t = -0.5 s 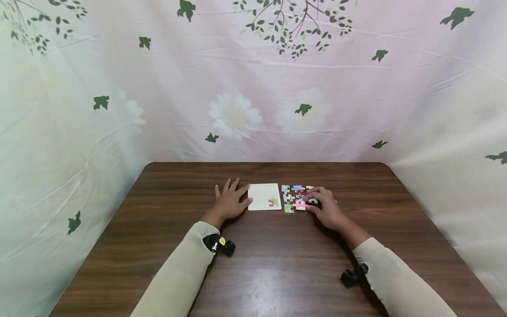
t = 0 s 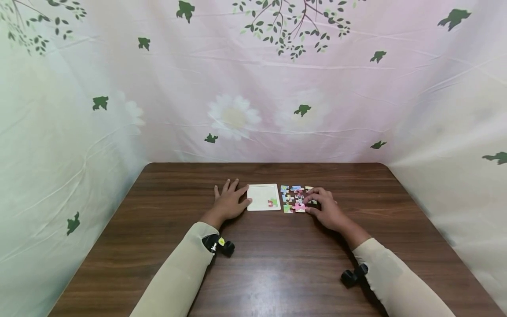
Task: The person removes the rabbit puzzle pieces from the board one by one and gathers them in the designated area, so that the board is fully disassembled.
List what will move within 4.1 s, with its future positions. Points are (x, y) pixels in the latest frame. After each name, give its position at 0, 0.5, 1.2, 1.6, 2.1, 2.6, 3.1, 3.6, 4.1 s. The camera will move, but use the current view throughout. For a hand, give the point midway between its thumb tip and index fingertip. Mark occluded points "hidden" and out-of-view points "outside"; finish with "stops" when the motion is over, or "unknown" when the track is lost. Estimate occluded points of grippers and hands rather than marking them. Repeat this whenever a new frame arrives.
right hand: (310, 208) (310, 210) (311, 210) (311, 210) (311, 211) (310, 211) (308, 206) (294, 204) (281, 204)

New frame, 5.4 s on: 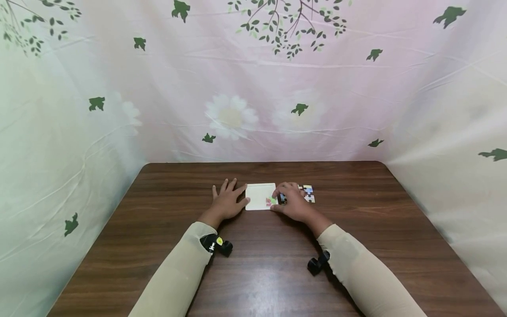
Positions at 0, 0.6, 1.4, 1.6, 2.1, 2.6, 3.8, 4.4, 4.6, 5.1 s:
green and pink corner puzzle piece: (271, 202) (271, 201) (276, 200) (277, 200) (289, 200) (298, 200) (312, 207) stops
right hand: (276, 205) (276, 203) (282, 201) (283, 201) (295, 203) (305, 204) (319, 208) stops

